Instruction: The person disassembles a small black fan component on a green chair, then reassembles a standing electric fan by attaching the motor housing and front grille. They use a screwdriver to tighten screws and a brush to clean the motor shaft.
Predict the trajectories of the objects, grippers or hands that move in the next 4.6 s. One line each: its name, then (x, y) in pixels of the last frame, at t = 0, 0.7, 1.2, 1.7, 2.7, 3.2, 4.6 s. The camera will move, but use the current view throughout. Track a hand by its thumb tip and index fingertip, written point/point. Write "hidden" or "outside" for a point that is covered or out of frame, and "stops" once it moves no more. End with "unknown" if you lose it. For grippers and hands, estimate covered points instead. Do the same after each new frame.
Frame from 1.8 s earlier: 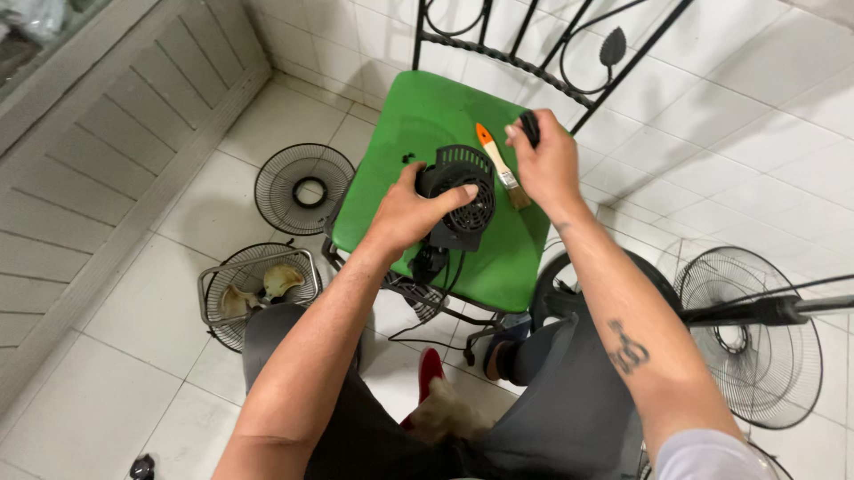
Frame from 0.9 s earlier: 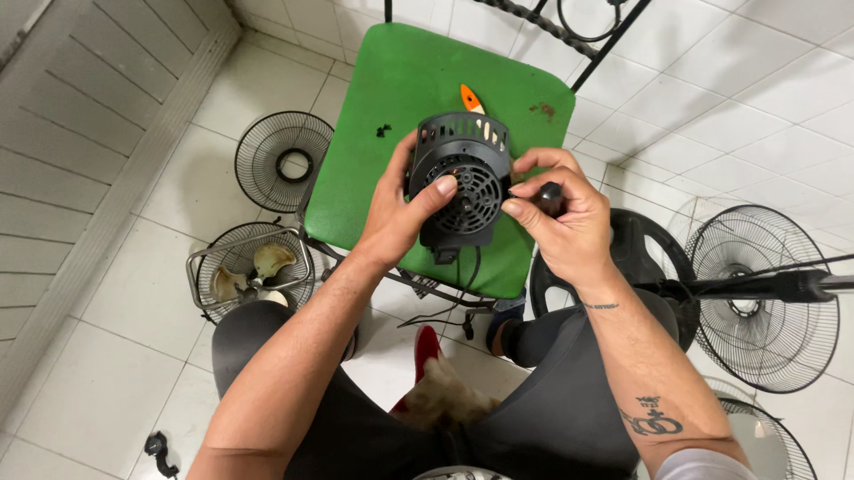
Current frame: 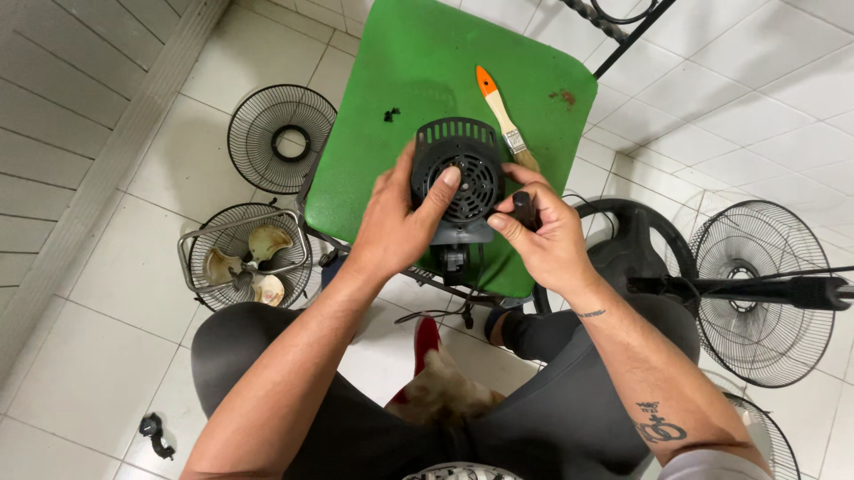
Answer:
black-handled screwdriver: (524, 208) (526, 209) (512, 184) (516, 181) (520, 165) (528, 142) (521, 156)
left hand: (449, 181)/(414, 142) (475, 236)/(447, 160) (477, 236)/(455, 154) (478, 235)/(456, 151) (479, 232)/(459, 149) (481, 230)/(462, 147) (477, 220)/(471, 177)
right hand: (493, 220)/(506, 214) (497, 219)/(501, 207) (480, 200)/(485, 181) (485, 203)/(484, 181) (487, 186)/(490, 178) (518, 145)/(506, 152) (528, 155)/(561, 108)

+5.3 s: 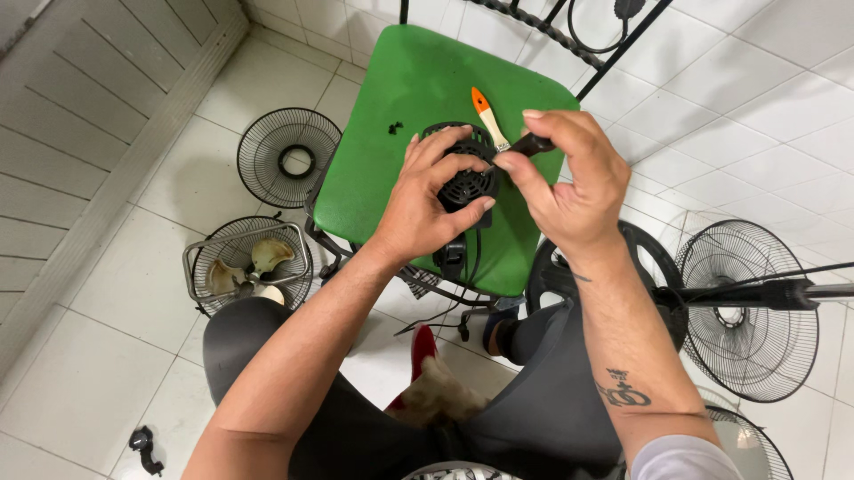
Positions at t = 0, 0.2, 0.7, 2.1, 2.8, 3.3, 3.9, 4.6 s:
black fan motor housing: (463, 183) (465, 183) (466, 183) (470, 182) (469, 180) (473, 177) (486, 173) (486, 199)
black-handled screwdriver: (522, 148) (517, 149) (518, 151) (516, 153) (518, 148) (523, 147) (557, 138) (517, 155)
left hand: (488, 207)/(483, 171) (487, 207)/(482, 171) (488, 207)/(484, 170) (493, 208)/(488, 172) (492, 204)/(487, 167) (495, 201)/(482, 138) (505, 203)/(484, 125) (500, 176)/(505, 161)
right hand: (497, 153)/(531, 115) (521, 159)/(536, 120) (498, 150)/(517, 118) (502, 140)/(514, 105) (537, 142)/(539, 109) (541, 152)/(542, 112) (523, 139)/(543, 105) (535, 158)/(521, 121)

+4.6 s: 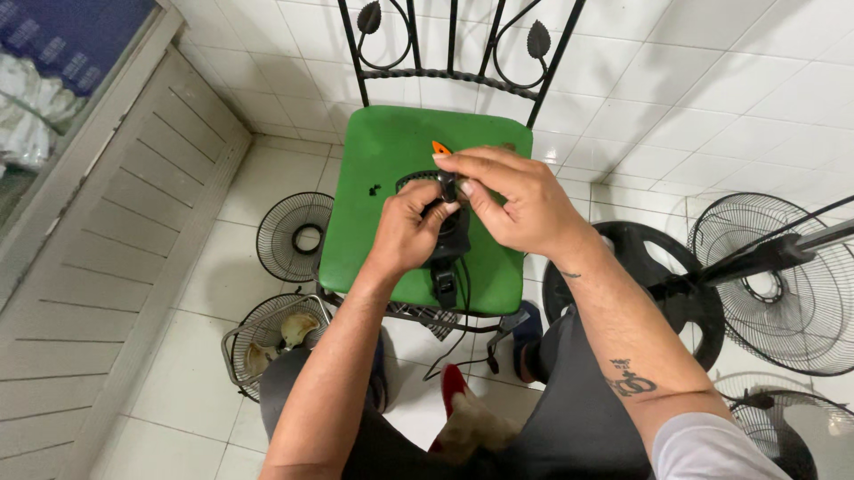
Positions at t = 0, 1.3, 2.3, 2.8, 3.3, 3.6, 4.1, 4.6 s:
black fan motor housing: (448, 229) (442, 219) (426, 224) (430, 224) (427, 226) (422, 230) (406, 215) (406, 215)
black-handled screwdriver: (448, 187) (459, 189) (459, 201) (458, 206) (457, 208) (499, 157) (481, 163) (479, 169)
left hand: (456, 206)/(456, 193) (466, 242)/(436, 171) (448, 249)/(421, 191) (451, 249)/(422, 192) (448, 253)/(419, 190) (432, 268)/(401, 175) (362, 191)/(344, 179) (355, 188)/(336, 171)
right hand: (466, 185)/(441, 159) (467, 196)/(462, 177) (475, 206)/(472, 197) (485, 207)/(480, 205) (486, 207)/(468, 202) (480, 168)/(487, 152) (474, 165)/(472, 163) (470, 178)/(470, 165)

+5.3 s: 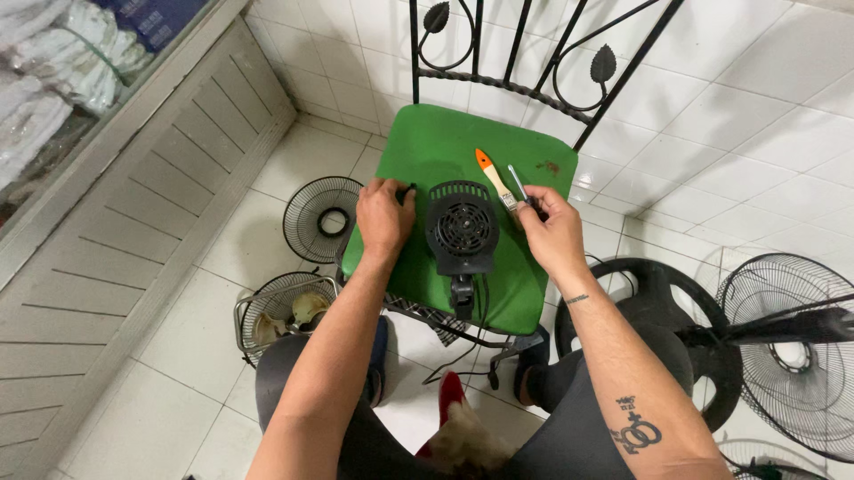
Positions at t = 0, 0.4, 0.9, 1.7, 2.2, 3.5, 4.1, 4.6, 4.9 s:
black-handled screwdriver: (530, 199) (530, 199) (529, 198) (530, 199) (530, 198) (532, 163) (513, 165) (496, 164) (491, 164)
small black screw: (402, 193) (400, 193) hidden hidden hidden (462, 200) stops
left hand: (411, 192)/(402, 188) (410, 192)/(403, 188) (405, 190)/(407, 182) (409, 184)/(413, 178) (416, 196)/(424, 189) (456, 202)/(449, 164) (460, 207)/(452, 162) (456, 211)/(456, 164) (458, 207)/(447, 160)
right hand: (521, 204)/(520, 192) (520, 204)/(519, 193) (520, 204)/(520, 192) (522, 204)/(522, 193) (522, 203)/(523, 194) (537, 154)/(578, 123) (516, 163)/(555, 133) (487, 167)/(524, 131) (480, 169)/(508, 129)

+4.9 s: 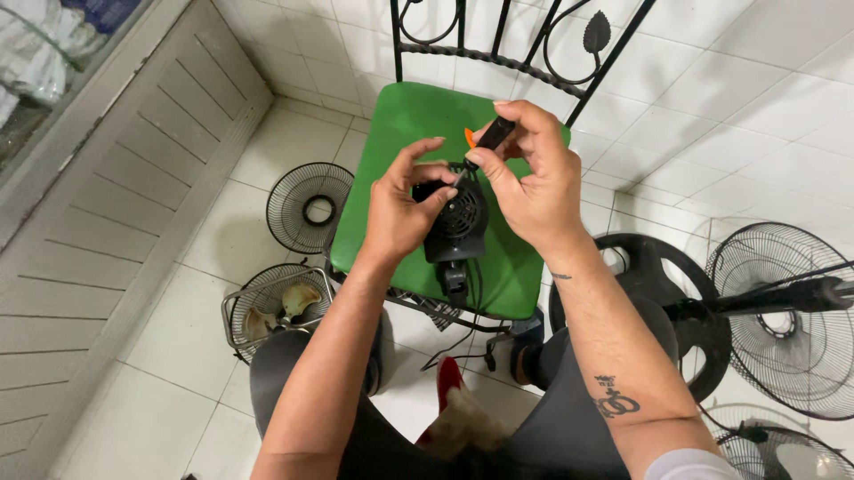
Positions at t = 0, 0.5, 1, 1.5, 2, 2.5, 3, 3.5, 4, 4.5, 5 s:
black-handled screwdriver: (484, 147) (478, 149) (476, 146) (467, 152) (464, 156) (472, 154) (480, 152) (484, 150) (488, 150) (486, 150) (473, 157)
left hand: (451, 192)/(438, 142) (448, 193)/(440, 143) (471, 190)/(466, 181) (466, 187)/(469, 184) (466, 186)/(461, 183) (469, 185)/(458, 178) (471, 186)/(460, 177) (476, 186)/(463, 180) (478, 194)/(467, 179) (479, 195)/(468, 176) (476, 187)/(466, 179)
right hand: (473, 152)/(502, 108) (463, 161)/(483, 115) (459, 149)/(484, 113) (455, 162)/(452, 124) (467, 148)/(455, 119) (460, 174)/(474, 131) (450, 164)/(465, 126) (456, 155)/(478, 128) (459, 150)/(486, 126) (462, 147)/(489, 117) (481, 138)/(473, 122)

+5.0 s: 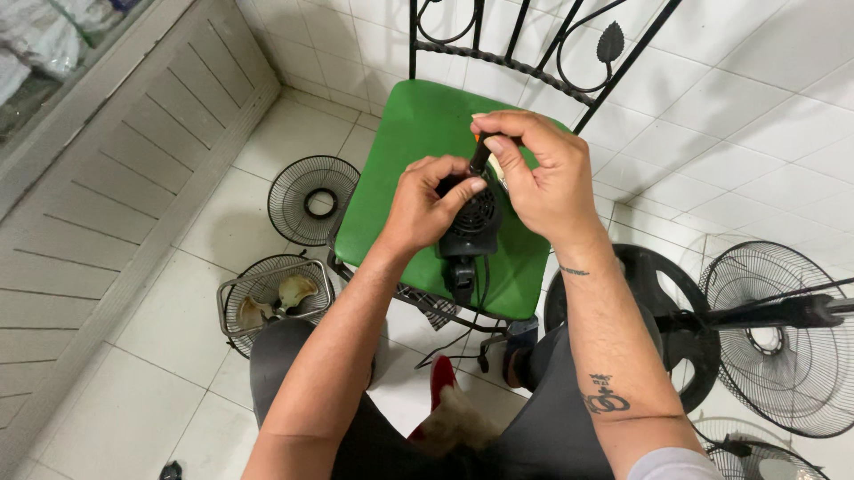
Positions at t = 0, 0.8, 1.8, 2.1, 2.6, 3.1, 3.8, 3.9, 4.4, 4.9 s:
black fan motor housing: (471, 215) (466, 212) (454, 220) (444, 201) stops
black-handled screwdriver: (480, 155) (500, 158) (516, 174) (570, 146) (552, 162) (540, 166) (534, 168) stops
small black screw: hidden (414, 182) (414, 182) (414, 182) hidden hidden (365, 155) (370, 161) hidden hidden
left hand: (481, 185)/(470, 176) (488, 248)/(462, 173) (475, 230)/(454, 160) (407, 170)/(401, 145) (404, 184)/(410, 165) (406, 193)/(401, 169) (359, 152)/(349, 145) (360, 158)/(356, 150) (381, 163)/(381, 158) (384, 157)/(395, 156)
right hand: (488, 136)/(481, 119) (517, 165)/(521, 136) (521, 186)/(525, 167) (559, 152)/(566, 137) (551, 173)/(553, 161) (536, 176)/(540, 167) (530, 177)/(535, 167) stops

